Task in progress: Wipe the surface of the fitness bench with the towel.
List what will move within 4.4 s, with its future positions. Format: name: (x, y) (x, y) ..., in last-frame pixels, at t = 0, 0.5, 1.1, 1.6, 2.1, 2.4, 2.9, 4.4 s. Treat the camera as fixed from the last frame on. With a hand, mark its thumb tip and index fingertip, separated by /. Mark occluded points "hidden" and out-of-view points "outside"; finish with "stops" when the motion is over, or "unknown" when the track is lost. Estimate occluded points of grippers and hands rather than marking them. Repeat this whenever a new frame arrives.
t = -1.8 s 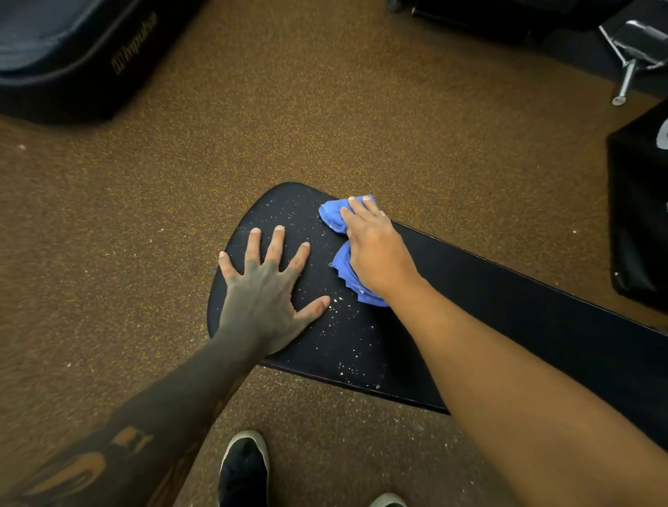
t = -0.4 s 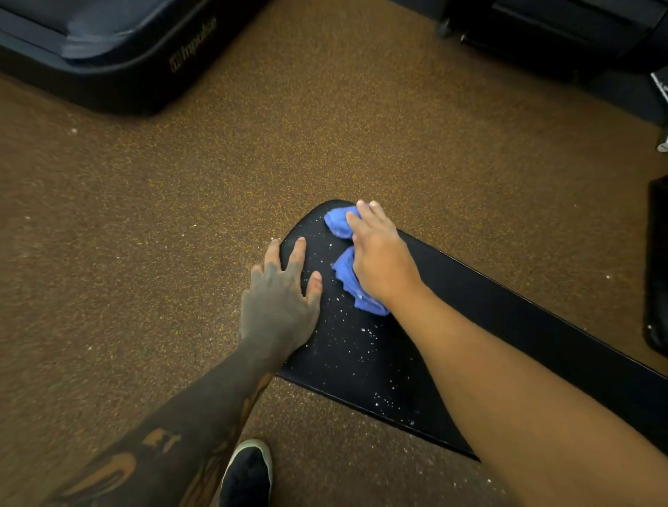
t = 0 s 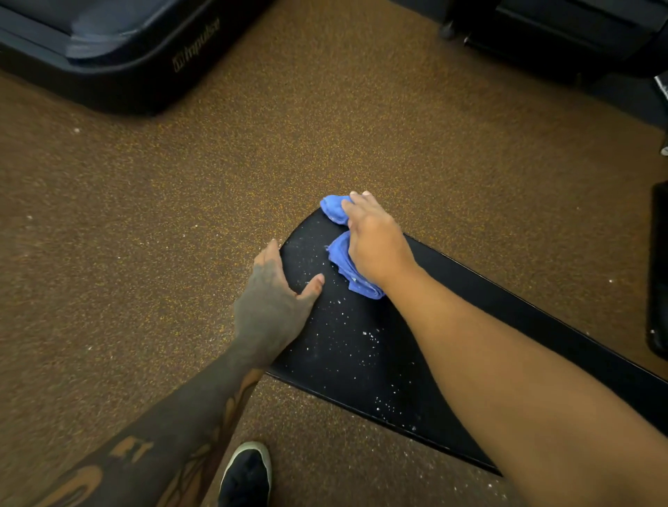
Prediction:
blue towel: (350, 246) (338, 255) (339, 255) (336, 250) (314, 275) (314, 273) (313, 265) (304, 312)
left hand: (317, 272)/(271, 237) (315, 279)/(280, 243) (316, 281)/(282, 246) (309, 289)/(281, 252) (308, 292)/(284, 258) (305, 294)/(288, 266) (275, 290)/(285, 266) (223, 265)/(275, 269)
right hand: (362, 224)/(349, 207) (347, 234)/(323, 218) (349, 233)/(323, 217) (314, 245)/(310, 210) (307, 250)/(294, 241) (303, 259)/(290, 252) (305, 261)/(292, 251) (302, 295)/(276, 295)

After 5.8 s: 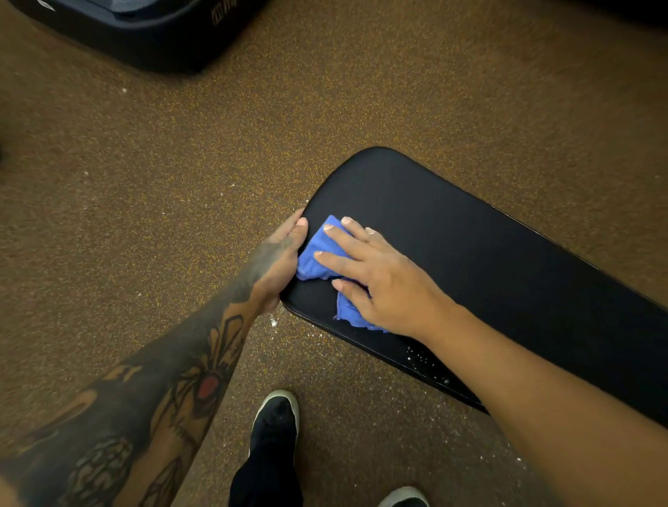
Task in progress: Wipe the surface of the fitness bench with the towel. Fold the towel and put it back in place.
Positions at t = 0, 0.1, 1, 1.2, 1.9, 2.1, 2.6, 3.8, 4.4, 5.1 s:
blue towel: (340, 273) (340, 276) (393, 318) (395, 315) (409, 349) (419, 349) (381, 327) (370, 318) (370, 322) (377, 288)
left hand: (304, 221)/(312, 213) (305, 222)/(316, 213) (305, 218)/(311, 207) (305, 217)/(312, 206) (308, 223)/(301, 203) (336, 245)/(326, 206) (348, 254)/(356, 219) (332, 242)/(338, 212) (388, 268)/(379, 241) (354, 220)/(340, 219)
right hand: (339, 274)/(324, 246) (348, 285)/(329, 265) (404, 315)/(402, 289) (406, 315)/(403, 290) (414, 352)/(426, 325) (413, 350)/(426, 323) (392, 330)/(394, 302) (400, 266)/(406, 248) (395, 269)/(395, 257) (395, 306)/(418, 310)

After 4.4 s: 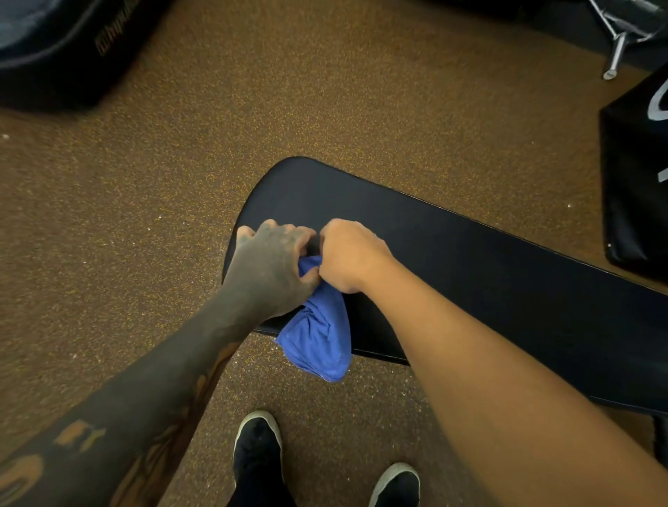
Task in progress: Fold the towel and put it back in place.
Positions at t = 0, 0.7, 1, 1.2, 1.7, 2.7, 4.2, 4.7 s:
blue towel: (316, 317) (314, 284) (315, 288) (307, 291) (308, 288) (613, 157) outside outside
left hand: (323, 264)/(311, 242) (282, 228)/(270, 229) (272, 240)/(267, 232) (266, 264)/(277, 262) (277, 311)/(269, 252) (509, 194)/(527, 105) outside outside
right hand: (330, 264)/(328, 253) (334, 297)/(354, 295) (344, 289)/(357, 274) (354, 296)/(345, 295) (367, 298)/(346, 274) outside outside outside

